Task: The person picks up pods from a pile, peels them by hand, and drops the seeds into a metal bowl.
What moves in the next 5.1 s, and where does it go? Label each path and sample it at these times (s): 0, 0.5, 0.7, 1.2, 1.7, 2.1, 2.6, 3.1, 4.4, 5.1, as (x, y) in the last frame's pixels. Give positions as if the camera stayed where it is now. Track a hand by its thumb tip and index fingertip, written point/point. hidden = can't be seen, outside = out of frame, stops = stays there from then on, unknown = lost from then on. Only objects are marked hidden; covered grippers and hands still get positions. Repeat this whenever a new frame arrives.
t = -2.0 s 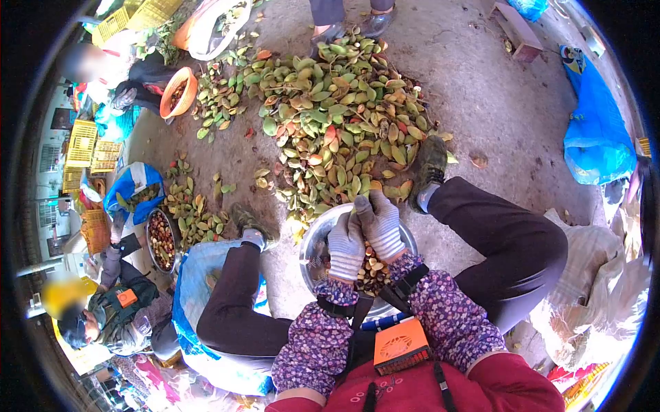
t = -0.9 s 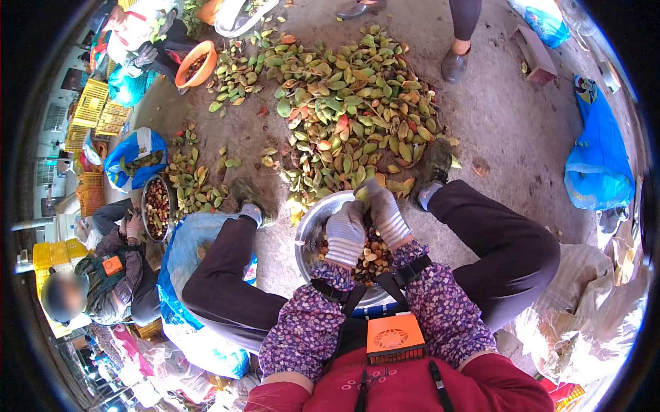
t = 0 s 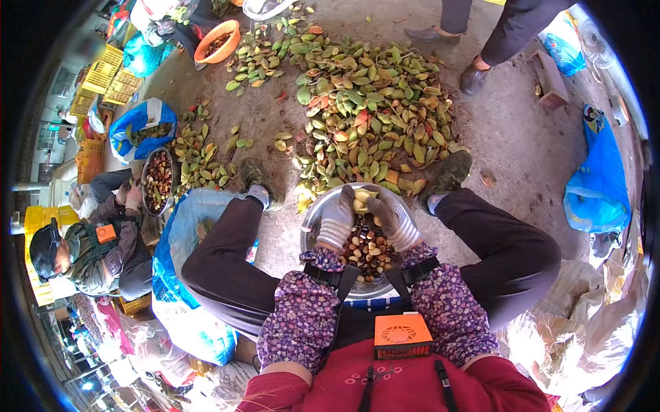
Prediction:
green pod: hidden hidden hidden hidden hidden hidden hidden hidden (407, 168) (370, 182)
left hand: (349, 199)/(347, 190) (350, 193)/(354, 202) (340, 192)/(351, 191) (362, 192)/(368, 186) (360, 188)/(364, 183) (346, 188)/(352, 184) (333, 195)/(338, 186) (355, 191)/(359, 187) (413, 185)/(408, 177) (359, 187)/(365, 175)
right hand: (371, 197)/(362, 193) (360, 202)/(366, 195) (354, 211)/(358, 198) (360, 209)/(358, 199) (366, 207)/(365, 199) (362, 212)/(359, 200) (364, 209)/(368, 202) (365, 207)/(360, 206) (412, 194)/(406, 191) (432, 179)/(406, 188)

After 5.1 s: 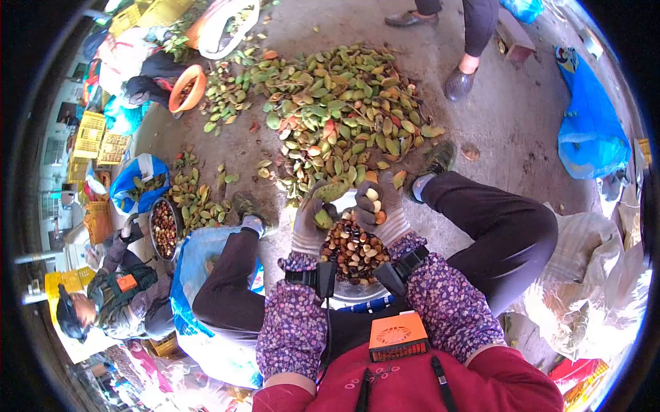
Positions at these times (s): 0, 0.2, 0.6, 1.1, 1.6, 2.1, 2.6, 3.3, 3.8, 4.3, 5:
green pod: (331, 192) (309, 219) (297, 232) (307, 244) (298, 247) (294, 241) (310, 240) (326, 235) (312, 233) (326, 240) (310, 240)
handful of pale seeds: (375, 205) (357, 218) (349, 248) hidden hidden hidden hidden (344, 246) (330, 257) (360, 243) (358, 262)
left hand: (320, 199)/(326, 186) (298, 234)/(302, 210) (289, 249)/(294, 226) (302, 243)/(308, 233) (276, 233)/(296, 234) (273, 239)/(287, 240) (299, 246)/(299, 243) (317, 239)/(316, 231) (297, 230)/(305, 229) (329, 246)/(318, 234) (341, 266)/(332, 248)
right hand: (390, 172)/(364, 189) (371, 186)/(342, 197) (340, 221)/(329, 230) (305, 245)/(315, 243) (294, 265)/(294, 241) (300, 252)/(298, 234) (323, 239)/(316, 235) (335, 226)/(325, 229) (321, 239)/(319, 233) (352, 212)/(331, 227) (339, 238)/(339, 245)

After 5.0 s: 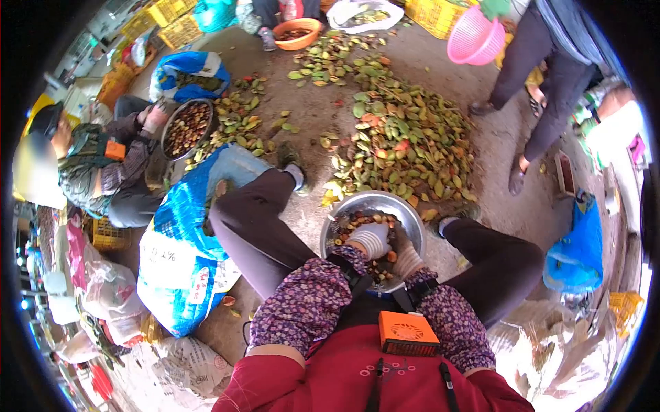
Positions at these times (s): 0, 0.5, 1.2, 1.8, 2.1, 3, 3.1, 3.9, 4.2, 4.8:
blue and white woven sack: (191, 245) (191, 245) (191, 245) (191, 245) (193, 248) (204, 249) (315, 180) stops
green pod: (389, 209) (379, 204) (370, 201) (266, 189) hidden hidden hidden hidden hidden hidden
handful of pale seeds: (392, 254) (394, 222) hidden hidden hidden (421, 221) (434, 206) hidden hidden hidden
green pod: hidden hidden hidden hidden hidden hidden hidden hidden (405, 177) (432, 198)
left hand: (387, 247)/(382, 230) (388, 208)/(380, 200) (364, 199)/(376, 195) (249, 184)/(255, 179) (214, 198)/(216, 190) (308, 178)/(308, 175) (273, 176)/(272, 172) (465, 133)/(456, 129) (412, 187)/(401, 180) (430, 204)/(426, 193)
right hand: (393, 225)/(378, 233) (391, 225)/(389, 210) (435, 199)/(422, 201) (418, 196)/(412, 192) (427, 196)/(417, 201) (426, 194)/(409, 191) (443, 188)/(430, 183) (414, 218)/(412, 218) (403, 228)/(401, 221) (439, 202)/(432, 206)

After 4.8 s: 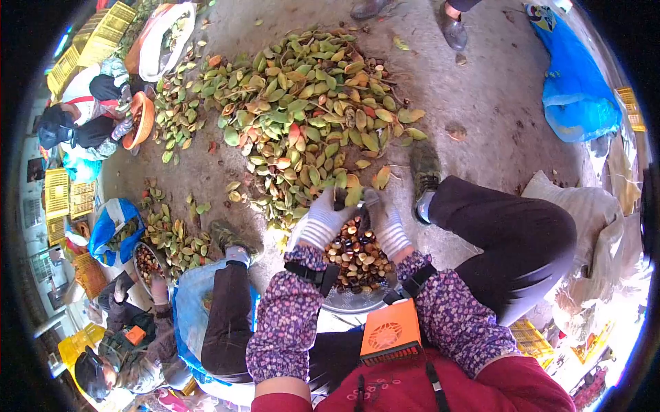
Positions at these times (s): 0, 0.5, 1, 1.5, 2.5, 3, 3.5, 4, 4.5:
green pod: (353, 195) (350, 224) (345, 225) hidden hidden hidden hidden hidden hidden
yellowish pod: hidden hidden hidden hidden hidden hidden (374, 135) (378, 160) (325, 224)
left hand: (355, 209)/(343, 194) (348, 239)/(341, 228) (336, 235)/(332, 227) (341, 198)/(335, 192) (375, 185)/(379, 180) (375, 178)/(382, 182) (377, 154)/(378, 134) (357, 154)/(376, 154) (339, 219)/(341, 221)
right hand: (364, 196)/(362, 198) (348, 221)/(348, 225) (353, 222)/(351, 223) (379, 206)/(380, 208) (411, 192)/(405, 189) (403, 196)/(393, 189) (400, 197)/(393, 199) (407, 183)/(401, 180) (353, 223)/(353, 221)

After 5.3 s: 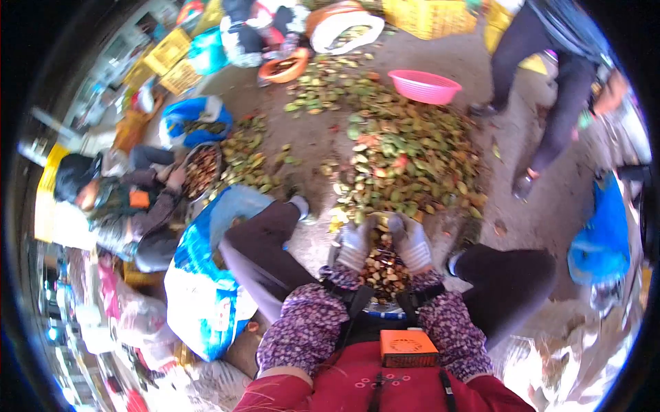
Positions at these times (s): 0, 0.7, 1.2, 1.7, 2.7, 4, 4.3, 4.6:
orange-tinged pod: hidden hidden hidden hidden hidden (431, 205) (421, 205) (413, 213)
left hand: (370, 221)/(373, 217) (244, 195)/(237, 196) (224, 99)/(229, 87) (354, 184)/(355, 174) (406, 150)/(407, 164) (429, 202)/(430, 205) (423, 207)/(419, 206) (415, 218)/(410, 209)
right hand: (388, 220)/(388, 217) (430, 193)/(425, 187) (466, 213)/(463, 209) (466, 214)/(465, 210) (458, 212)/(454, 210) (428, 208)/(433, 205) (429, 205)/(422, 210) (421, 212)/(415, 218)

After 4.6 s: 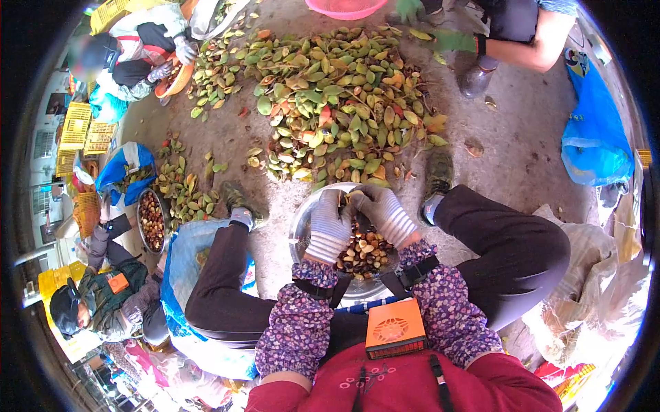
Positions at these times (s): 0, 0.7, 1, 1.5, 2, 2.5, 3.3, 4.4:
brownish pod: hidden hidden (314, 159) (348, 171) (341, 195) (350, 202) (353, 199) hidden
left hand: (351, 205)/(342, 196) (334, 167)/(334, 173) (324, 165)/(310, 160) (345, 177)/(344, 173) (330, 191)/(335, 195) (356, 201)/(355, 201) (340, 186)/(341, 198) (342, 166)/(338, 156)
right hand: (357, 193)/(355, 199) (353, 199)/(351, 184) (397, 168)/(367, 165) (373, 175)/(364, 181) (340, 204)/(347, 196) (356, 203)/(350, 202) (349, 200)/(349, 197) (345, 211)/(340, 213)

